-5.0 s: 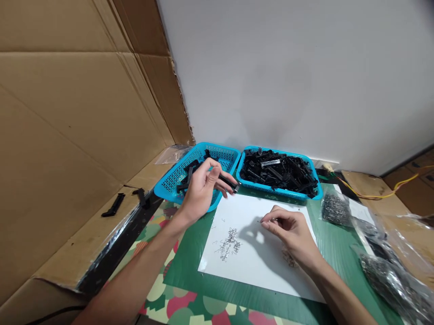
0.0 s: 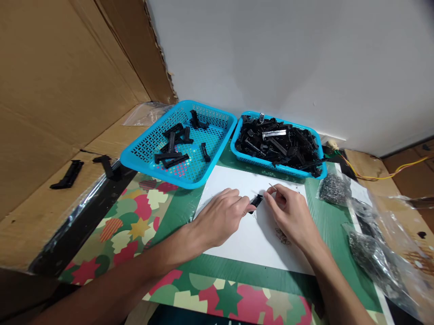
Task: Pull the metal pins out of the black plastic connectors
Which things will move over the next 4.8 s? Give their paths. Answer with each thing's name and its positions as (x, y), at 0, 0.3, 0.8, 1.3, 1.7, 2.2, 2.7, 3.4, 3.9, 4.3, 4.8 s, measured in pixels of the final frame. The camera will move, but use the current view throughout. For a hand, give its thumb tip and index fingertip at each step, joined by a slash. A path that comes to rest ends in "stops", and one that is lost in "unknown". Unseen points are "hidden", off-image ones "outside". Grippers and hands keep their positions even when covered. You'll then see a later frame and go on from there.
black plastic connector: (256, 202) (256, 202) (256, 202) (256, 201) (256, 202) (253, 200) (254, 200) (252, 200) (252, 201) (253, 200) (258, 194)
thin metal pin tool: (273, 188) (270, 192) (268, 199) (269, 200) (267, 203) (265, 203) (265, 200) (262, 204) (266, 197) (264, 195) (273, 228)
left hand: (248, 206)/(243, 215) (248, 206)/(243, 215) (249, 205)/(244, 216) (249, 205)/(243, 215) (249, 205)/(243, 216) (247, 204)/(242, 216) (247, 204)/(243, 216) (242, 203)/(240, 216) (243, 203)/(240, 216) (245, 203)/(240, 215) (258, 207)/(249, 210)
right hand: (265, 193)/(267, 200) (264, 196)/(262, 201) (266, 202)/(262, 204) (267, 202)/(262, 202) (268, 204)/(263, 209) (267, 202)/(263, 210) (265, 199)/(259, 199) (266, 199)/(261, 207) (267, 197)/(260, 195) (266, 198)/(260, 198) (266, 211)/(259, 209)

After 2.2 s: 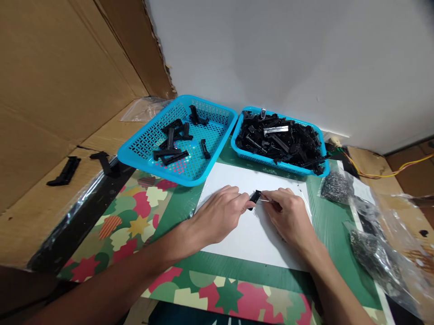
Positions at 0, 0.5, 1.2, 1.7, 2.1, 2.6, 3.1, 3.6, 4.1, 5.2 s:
black plastic connector: (254, 198) (254, 198) (252, 198) (252, 198) (253, 198) (259, 192) (261, 194) (263, 198) stops
thin metal pin tool: (265, 200) (266, 198) (263, 201) (267, 195) (265, 193) (274, 227) (277, 235) (284, 229) (272, 235) (270, 237)
left hand: (247, 201)/(243, 213) (247, 201)/(243, 213) (242, 201)/(241, 214) (244, 201)/(240, 213) (245, 201)/(241, 213) (259, 205)/(250, 207) (258, 211)/(251, 208) (251, 201)/(254, 209) (259, 209)/(254, 207) (257, 212)/(255, 207)
right hand: (268, 200)/(263, 207) (266, 197)/(259, 197) (267, 197)/(262, 205) (268, 195)/(261, 193) (267, 196)/(261, 196) (267, 209)/(260, 208) (262, 216)/(256, 213) (262, 211)/(253, 219) (263, 214)/(260, 223) (260, 219)/(259, 229)

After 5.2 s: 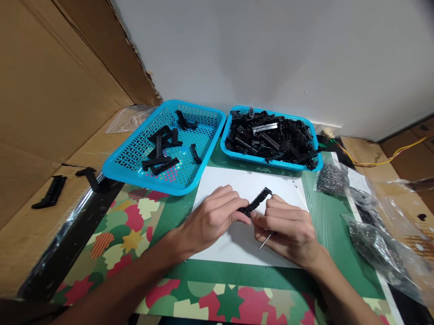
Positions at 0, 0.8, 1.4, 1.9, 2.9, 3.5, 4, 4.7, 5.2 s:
black plastic connector: (256, 202) (253, 204) (248, 202) (248, 203) (236, 183) (236, 176) (238, 176) (248, 180) (256, 188)
thin metal pin tool: (264, 242) (263, 225) (264, 202) (264, 186) (257, 208) (252, 205) (233, 218) (281, 197) (292, 212)
left hand: (251, 216)/(249, 212) (246, 205)/(241, 218) (245, 207)/(247, 204) (246, 209)/(245, 208) (238, 192)/(232, 189) (237, 188)/(236, 181) (239, 190)/(243, 185) (244, 196)/(248, 198) (249, 206)/(258, 206)
right hand: (254, 225)/(254, 235) (259, 211)/(252, 213) (261, 200)/(249, 198) (254, 194)/(252, 197) (254, 218)/(257, 218) (251, 209)/(246, 212) (236, 221)/(233, 227) (277, 202)/(275, 200) (274, 210)/(270, 212)

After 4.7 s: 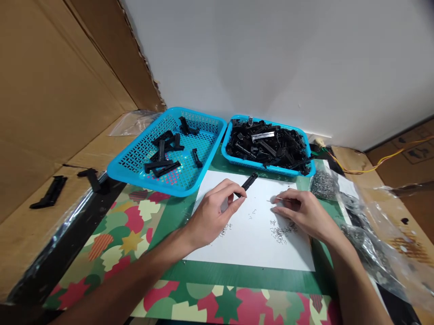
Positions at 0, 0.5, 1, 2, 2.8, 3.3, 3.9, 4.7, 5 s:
black plastic connector: (248, 183) (255, 191) (255, 203) (247, 203) (246, 203) (244, 197) (248, 201) (230, 166) (229, 153)
thin metal pin tool: (278, 200) (288, 213) (272, 220) hidden hidden hidden (259, 190) (275, 185) (282, 185)
left hand: (243, 198)/(247, 200) (249, 207)/(257, 208) (254, 212)/(252, 220) (248, 212)/(253, 211) (243, 209)/(251, 212) (243, 203)/(250, 197) (244, 208)/(255, 205) (247, 166)/(245, 168) (236, 111)/(224, 126)
right hand: (274, 206)/(272, 204) (272, 212)/(268, 214) (256, 217)/(253, 213) (259, 198)/(257, 205) (254, 197)/(257, 208) (271, 182)/(262, 175) (265, 184)/(264, 189) (281, 178)/(278, 180) (279, 185)/(274, 182)

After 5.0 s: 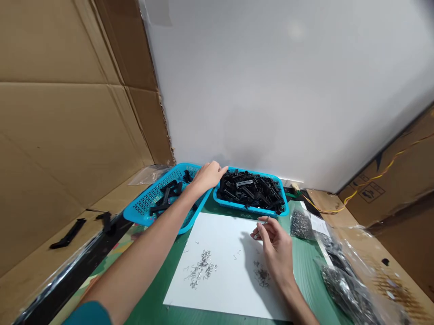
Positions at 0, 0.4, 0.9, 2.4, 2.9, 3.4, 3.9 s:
black plastic connector: (221, 197) (221, 187) (221, 178) stops
black plastic connector: (187, 176) (186, 173) (185, 170) (234, 240) (232, 237) (239, 237) (243, 243)
left hand: (229, 167)/(220, 178) (215, 169)/(211, 167) (188, 167)/(187, 171) (246, 241)/(242, 252) (242, 239)/(248, 230) (243, 250)/(245, 229) (245, 258)/(244, 246)
right hand: (259, 223)/(257, 221) (261, 226)/(257, 225) (271, 226)/(263, 228) (244, 249)/(243, 249) (249, 244)/(248, 248) (255, 239)/(253, 244) (251, 239)/(250, 243)

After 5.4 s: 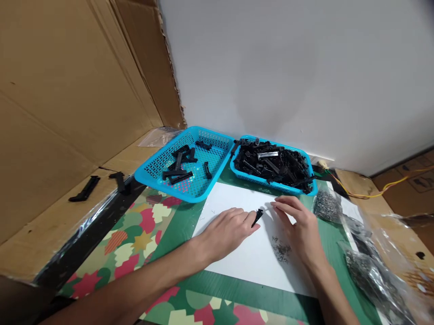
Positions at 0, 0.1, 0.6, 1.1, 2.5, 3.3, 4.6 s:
black plastic connector: (257, 218) (257, 217) (258, 216) (255, 214) (245, 203) (251, 192) (260, 201)
thin metal pin tool: hidden (274, 206) (268, 209) (264, 206) hidden hidden hidden
left hand: (259, 225)/(254, 221) (258, 225)/(254, 221) (257, 226)/(253, 224) (255, 224)/(255, 221) (247, 209)/(252, 196) (252, 204)/(256, 206) (261, 214)/(260, 219)

